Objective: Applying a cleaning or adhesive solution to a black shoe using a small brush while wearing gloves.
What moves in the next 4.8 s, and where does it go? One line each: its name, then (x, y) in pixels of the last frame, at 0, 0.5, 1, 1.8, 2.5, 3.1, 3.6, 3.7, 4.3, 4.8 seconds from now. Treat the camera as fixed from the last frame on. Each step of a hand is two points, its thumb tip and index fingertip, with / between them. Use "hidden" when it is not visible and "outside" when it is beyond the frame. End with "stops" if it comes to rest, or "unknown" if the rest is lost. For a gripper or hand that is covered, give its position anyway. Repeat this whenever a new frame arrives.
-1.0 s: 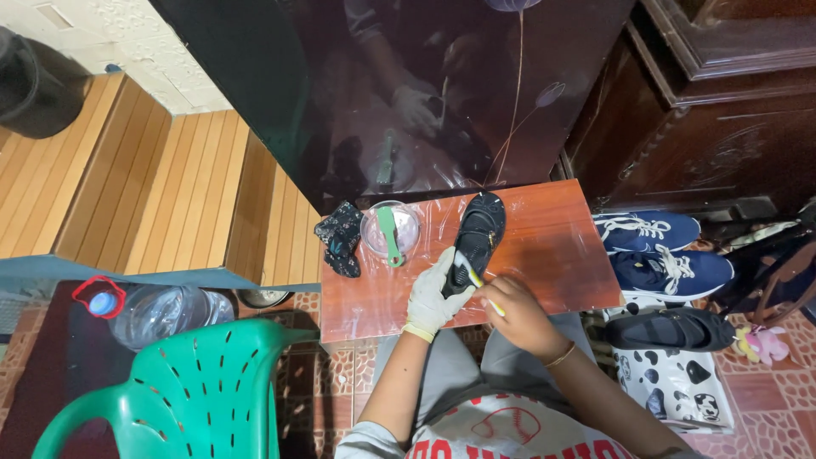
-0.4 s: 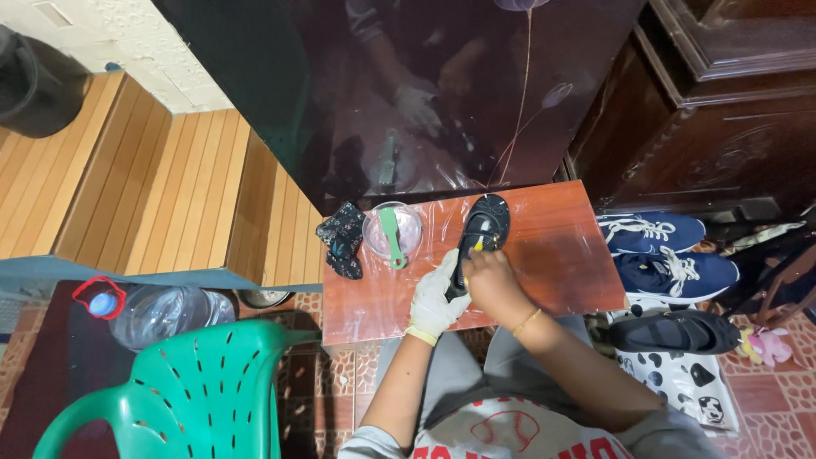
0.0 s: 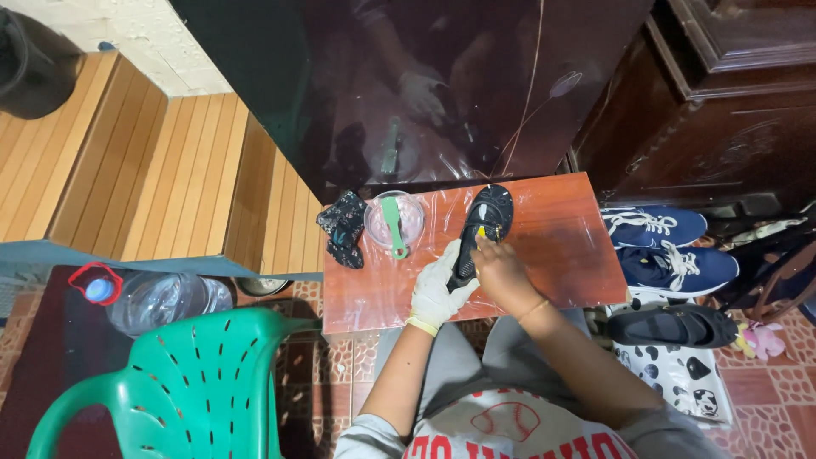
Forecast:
yellow and white toothbrush: (481, 237) (486, 240) (480, 240) (461, 259) (497, 275) (520, 252) (517, 247) (523, 258) (510, 240) (507, 236)
left hand: (475, 286)/(460, 244) (477, 288)/(460, 243) (474, 283)/(457, 241) (464, 282)/(459, 261) (487, 300)/(454, 240) (463, 290)/(477, 253) (462, 292)/(469, 250) (462, 292)/(470, 251) (472, 288)/(461, 245) (472, 293)/(465, 249)
right hand: (479, 267)/(471, 254) (483, 269)/(477, 259) (479, 259)/(475, 253) (460, 280)/(457, 273) (503, 288)/(492, 282) (529, 274)/(519, 265) (521, 272)/(512, 260) (532, 275)/(522, 266) (521, 264)/(506, 258) (514, 266)/(505, 253)

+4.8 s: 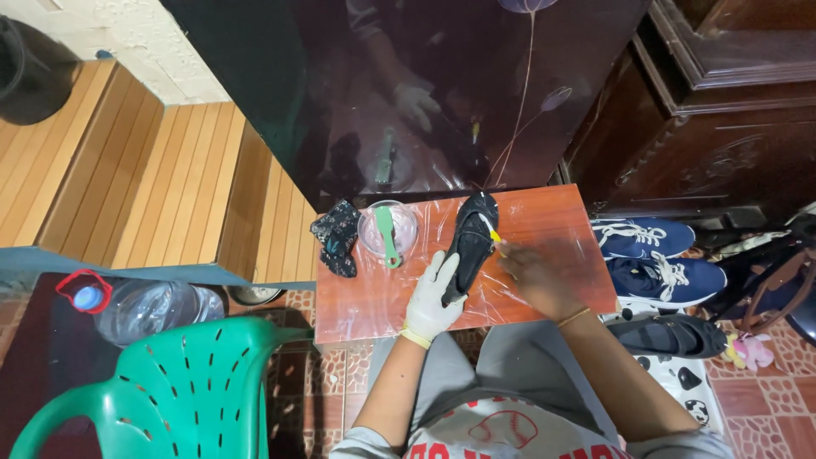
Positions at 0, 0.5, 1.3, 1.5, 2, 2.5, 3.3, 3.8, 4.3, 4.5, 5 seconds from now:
black strapped flat shoe: (471, 246) (473, 247) (474, 248) (476, 252) (472, 258) (473, 260) (467, 267) (464, 262) (472, 267) (468, 268) (460, 266)
yellow and white toothbrush: (498, 244) (522, 282) (484, 275) (489, 284) (507, 288) (504, 298) (563, 278) (503, 275) (497, 267) (506, 268) (493, 266)
left hand: (464, 299)/(457, 257) (463, 301)/(461, 263) (466, 299)/(456, 261) (472, 304)/(452, 260) (472, 311)/(455, 270) (493, 293)/(465, 246) (484, 309)/(466, 257) (474, 303)/(457, 253) (484, 310)/(470, 257) (481, 308)/(466, 256) (471, 302)/(451, 256)
right hand: (506, 273)/(497, 260) (529, 299)/(521, 283) (479, 304)/(474, 292) (482, 306)/(479, 294) (506, 299)/(499, 286) (498, 315)/(497, 294) (592, 282)/(582, 284) (509, 284)/(507, 275) (503, 275)/(505, 272) (516, 267)/(515, 268) (493, 283)/(492, 274)

